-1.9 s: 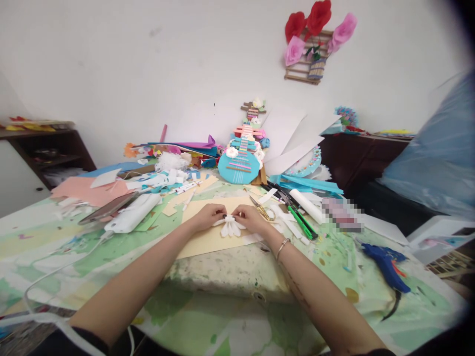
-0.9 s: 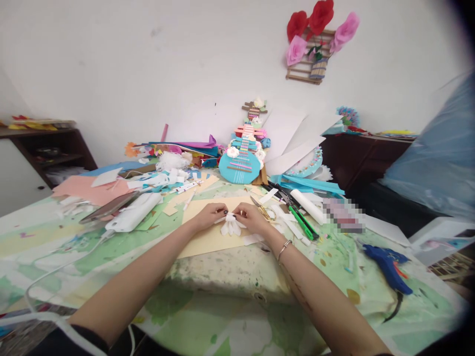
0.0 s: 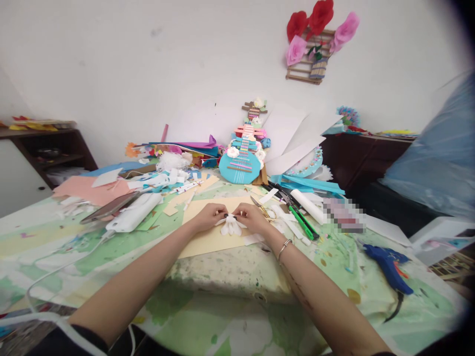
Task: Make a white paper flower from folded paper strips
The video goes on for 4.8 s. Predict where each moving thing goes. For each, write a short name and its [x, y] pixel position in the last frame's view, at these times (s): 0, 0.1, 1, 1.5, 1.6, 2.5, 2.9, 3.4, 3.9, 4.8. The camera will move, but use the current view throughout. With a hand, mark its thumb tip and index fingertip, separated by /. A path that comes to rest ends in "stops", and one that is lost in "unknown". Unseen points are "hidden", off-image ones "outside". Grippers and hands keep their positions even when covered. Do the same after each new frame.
white paper flower: [231, 225] [231, 226] [230, 223] [229, 224] [229, 225] [230, 222] [232, 206] [237, 164] [236, 168] [231, 164]
thin wooden stick: hidden hidden hidden [265, 221] [265, 222] [265, 216] [269, 204] hidden hidden [256, 172]
left hand: [226, 214]/[227, 219] [227, 213]/[227, 219] [226, 211]/[226, 218] [225, 212]/[225, 219] [225, 212]/[225, 219] [226, 210]/[225, 218] [230, 195]/[230, 201] [237, 164]/[242, 159] [239, 164]/[238, 165] [233, 160]/[231, 160]
right hand: [237, 217]/[232, 217] [237, 217]/[233, 217] [235, 215]/[231, 216] [235, 216]/[231, 216] [235, 217]/[232, 217] [236, 217]/[232, 217] [240, 200]/[235, 202] [246, 163]/[242, 164] [244, 165]/[240, 165] [259, 171]/[251, 168]

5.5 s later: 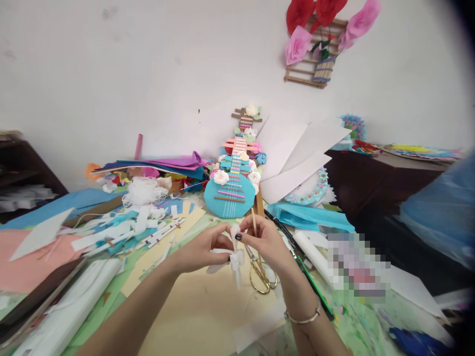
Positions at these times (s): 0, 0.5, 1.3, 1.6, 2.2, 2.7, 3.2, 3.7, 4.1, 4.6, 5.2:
white paper flower: [233, 256] [230, 250] [227, 253] [229, 254] [225, 256] [223, 257] [224, 261] stops
thin wooden stick: [255, 226] [256, 231] [254, 231] [254, 231] [250, 231] [255, 239] [259, 238] stops
left hand: [234, 258]/[239, 243] [231, 237]/[233, 228] [233, 240]/[235, 230] [233, 242]/[233, 235] [231, 241]/[227, 242] [231, 237]/[226, 235] [232, 242]/[228, 238] [231, 235]/[235, 237] [231, 235]/[235, 238] [230, 235]/[235, 237] [228, 240]/[234, 241]
right hand: [236, 233]/[241, 230] [236, 229]/[244, 232] [235, 235]/[239, 236] [235, 235]/[240, 236] [232, 237]/[234, 234] [238, 230]/[228, 226] [245, 232]/[230, 227] [243, 234]/[227, 228] [243, 236]/[225, 229] [239, 236]/[230, 229] [238, 239]/[236, 242]

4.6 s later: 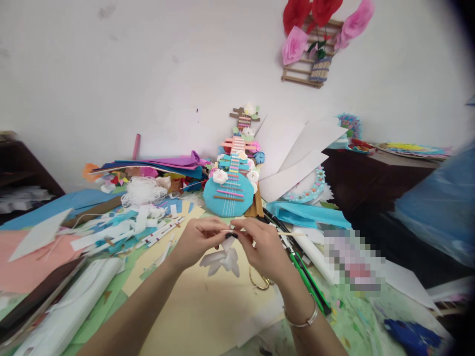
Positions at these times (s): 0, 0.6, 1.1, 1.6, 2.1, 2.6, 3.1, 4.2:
left hand: [229, 232]/[235, 234] [228, 237]/[233, 238] [230, 236]/[235, 238] [230, 237]/[234, 245] [228, 233]/[229, 244] [229, 236]/[231, 245] [231, 240]/[233, 243] [229, 238]/[233, 248]
right hand: [239, 233]/[230, 226] [237, 235]/[236, 239] stops

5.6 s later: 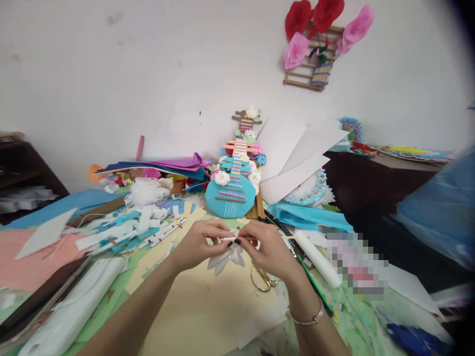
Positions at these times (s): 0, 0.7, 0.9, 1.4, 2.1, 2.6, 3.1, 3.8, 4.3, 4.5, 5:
white paper flower: [228, 254] [230, 243] [229, 245] [226, 254] [224, 252] [227, 246] [230, 238] [229, 242] [228, 245] [228, 243] [229, 250]
left hand: [230, 242]/[240, 240] [230, 243]/[237, 235] [232, 243]/[237, 234] [227, 233]/[235, 233] [226, 236]/[232, 235] [231, 238]/[235, 235] [227, 236]/[238, 229] [232, 240]/[233, 241] [231, 241]/[230, 246] [232, 242]/[232, 244] [232, 240]/[232, 249]

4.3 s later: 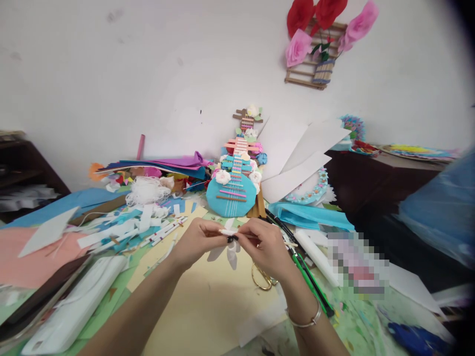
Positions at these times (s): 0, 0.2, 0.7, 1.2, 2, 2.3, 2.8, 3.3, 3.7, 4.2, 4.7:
thin wooden stick: [255, 237] [255, 237] [257, 236] [262, 238] [264, 234] [265, 235] [259, 239] [257, 240] [256, 241] [258, 241] [277, 219]
left hand: [232, 240]/[231, 244] [233, 241]/[233, 243] [234, 238]/[233, 248] [235, 240]/[232, 251] [233, 238]/[241, 237] [233, 238]/[244, 234] [229, 240]/[236, 213] [230, 241]/[239, 220] [229, 242]/[236, 225] [228, 243]/[235, 228] [225, 239]/[230, 227]
right hand: [238, 234]/[239, 239] [238, 235]/[239, 240] [241, 236]/[241, 241] [242, 238]/[233, 237] [243, 237]/[237, 237] [241, 235]/[246, 247] [240, 235]/[243, 247] [237, 237]/[239, 248] [236, 239]/[235, 248] [237, 237]/[236, 249] [262, 227]/[257, 223]

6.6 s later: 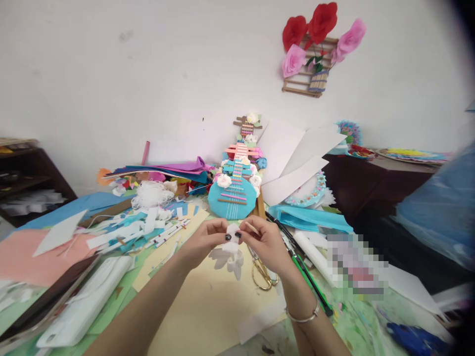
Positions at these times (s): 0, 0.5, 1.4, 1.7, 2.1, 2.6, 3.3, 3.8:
left hand: [233, 237]/[230, 238] [236, 238]/[233, 235] [236, 238]/[236, 229] [236, 239]/[237, 230] [235, 239]/[238, 234] [234, 232]/[238, 233] [232, 232]/[237, 236] [233, 236]/[236, 239]
right hand: [240, 233]/[240, 234] [239, 233]/[239, 234] [245, 232]/[230, 225] [245, 232]/[230, 227] [247, 233]/[231, 226] [247, 233]/[229, 227] [242, 231]/[234, 235] [240, 233]/[237, 241]

